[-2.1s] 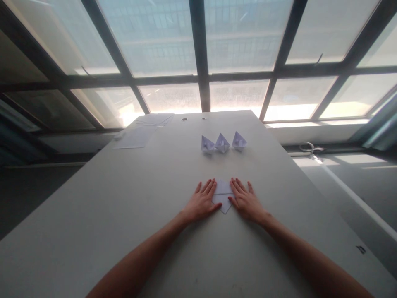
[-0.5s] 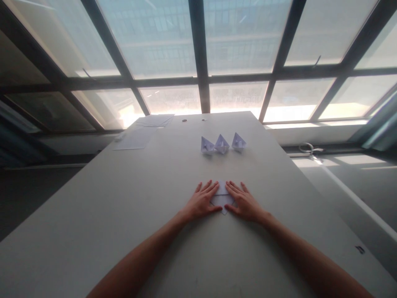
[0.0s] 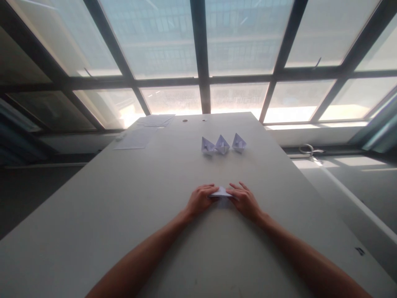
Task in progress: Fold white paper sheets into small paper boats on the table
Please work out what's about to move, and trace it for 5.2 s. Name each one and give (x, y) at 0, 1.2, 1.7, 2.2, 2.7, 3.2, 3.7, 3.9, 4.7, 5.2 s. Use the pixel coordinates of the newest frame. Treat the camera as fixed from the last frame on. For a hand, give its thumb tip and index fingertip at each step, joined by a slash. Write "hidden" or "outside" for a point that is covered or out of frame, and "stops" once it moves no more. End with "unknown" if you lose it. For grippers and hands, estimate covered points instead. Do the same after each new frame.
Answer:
left hand: (220, 198)/(221, 189) (218, 199)/(223, 187) (217, 197)/(222, 186) (208, 199)/(221, 186) (217, 195)/(222, 186) (209, 198)/(221, 186) (209, 198)/(221, 186) (208, 199)/(221, 186) (216, 195)/(221, 186) (216, 195)/(221, 186)
right hand: (230, 197)/(223, 191) (219, 209)/(218, 191) (219, 210)/(219, 190) unknown

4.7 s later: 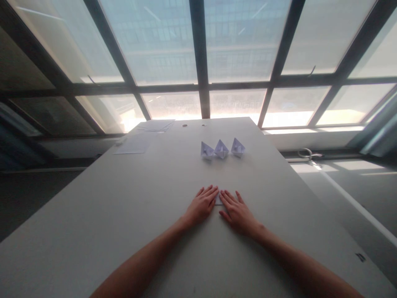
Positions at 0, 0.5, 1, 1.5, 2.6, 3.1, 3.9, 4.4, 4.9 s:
left hand: (215, 200)/(221, 190) (215, 200)/(220, 190) (215, 199)/(220, 190) (221, 212)/(219, 193) (219, 205)/(216, 195) (219, 204)/(216, 198) (218, 201)/(218, 200) (219, 203)/(218, 208) (216, 206)/(225, 193)
right hand: (220, 212)/(219, 194) (222, 209)/(221, 193) (221, 213)/(218, 194) (220, 213)/(219, 194) (227, 205)/(226, 192) (227, 204)/(226, 192) (232, 200)/(228, 191) (233, 197)/(227, 189) (233, 204)/(223, 195)

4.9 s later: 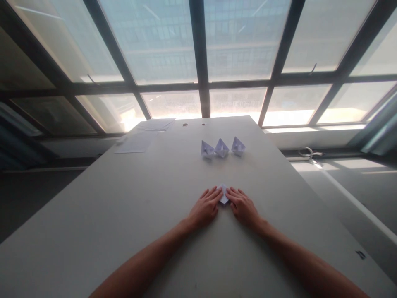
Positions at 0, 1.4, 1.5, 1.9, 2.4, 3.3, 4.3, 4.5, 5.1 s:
white folded paper boat: (224, 195) (224, 199) (224, 198) (225, 197) (224, 197) (221, 197) (220, 215) stops
left hand: (216, 204)/(225, 192) (222, 207)/(227, 193) (221, 205)/(224, 192) (219, 204)/(224, 193) (220, 204)/(224, 190) (223, 201)/(221, 188) (222, 199)/(215, 208) (223, 200)/(216, 209) (223, 202)/(217, 210)
right hand: (233, 203)/(223, 194) (225, 206)/(223, 189) (224, 206)/(223, 190) (224, 206)/(223, 190) (226, 204)/(224, 190) (225, 205)/(221, 188) (222, 204)/(231, 210) stops

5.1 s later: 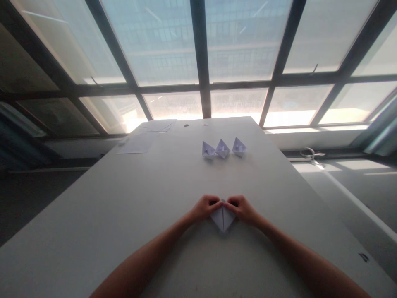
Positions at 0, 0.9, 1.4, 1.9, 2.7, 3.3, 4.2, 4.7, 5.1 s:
white folded paper boat: (223, 216) (223, 209) (220, 192) (219, 190) (225, 207) (222, 205) (221, 208) (220, 197) (215, 193)
left hand: (224, 203)/(218, 211) (220, 196)/(217, 206) (201, 182)/(203, 186) (212, 187)/(209, 182) (226, 204)/(226, 201) (222, 198)/(223, 199) (209, 185)/(210, 185) (224, 201)/(227, 201) (211, 188)/(213, 188)
right hand: (224, 204)/(231, 211) (228, 198)/(233, 207) (238, 187)/(237, 192) (236, 189)/(237, 193) (225, 207)/(232, 215) (222, 213)/(226, 216) (224, 215)/(234, 217) (220, 206)/(221, 214) (223, 204)/(224, 213)

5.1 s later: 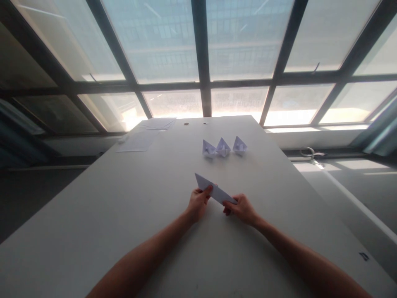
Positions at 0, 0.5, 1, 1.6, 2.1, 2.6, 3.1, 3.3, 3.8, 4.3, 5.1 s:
white folded paper boat: (216, 192) (216, 192) (217, 191) (222, 183) (222, 193) (224, 199) (227, 199) (226, 200) (227, 202) (225, 200) (225, 200)
left hand: (212, 187)/(213, 187) (200, 178)/(202, 178) (207, 182)/(210, 183) (218, 190)/(214, 185) (218, 190)/(216, 189) (223, 200)/(224, 195) (222, 199)/(225, 195) (220, 199)/(226, 195) (225, 204)/(228, 197) stops
right hand: (223, 202)/(224, 212) (224, 202)/(225, 212) (223, 201)/(225, 212) (229, 196)/(229, 206) (227, 197)/(228, 207) (229, 197)/(228, 201) (230, 199)/(228, 200) (231, 200)/(229, 201) (233, 201)/(236, 197) (233, 203)/(230, 193) (231, 200)/(229, 192)

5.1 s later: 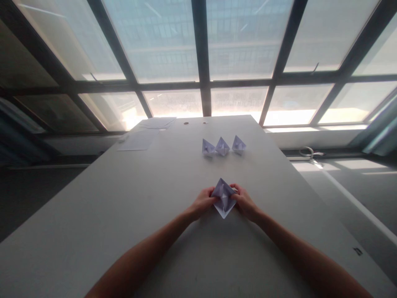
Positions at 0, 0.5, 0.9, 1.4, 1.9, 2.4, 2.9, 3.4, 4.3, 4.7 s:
white folded paper boat: (223, 198) (222, 198) (223, 198) (221, 197) (235, 190) (259, 147) (254, 146) stops
left hand: (223, 200)/(224, 197) (220, 198)/(225, 195) (208, 182)/(212, 183) (206, 182)/(210, 183) (207, 183)/(211, 183) (208, 184)/(211, 184) (208, 184)/(211, 185) (208, 186)/(213, 179) (213, 195)/(216, 183) (213, 195)/(215, 183)
right hand: (230, 197)/(227, 190) (228, 196)/(227, 190) (239, 187)/(237, 187) (219, 191)/(226, 200) (237, 186)/(240, 192) (259, 144)/(260, 146) (254, 141)/(256, 140) (260, 145)/(259, 150) (226, 193)/(226, 181) (226, 193)/(226, 182)

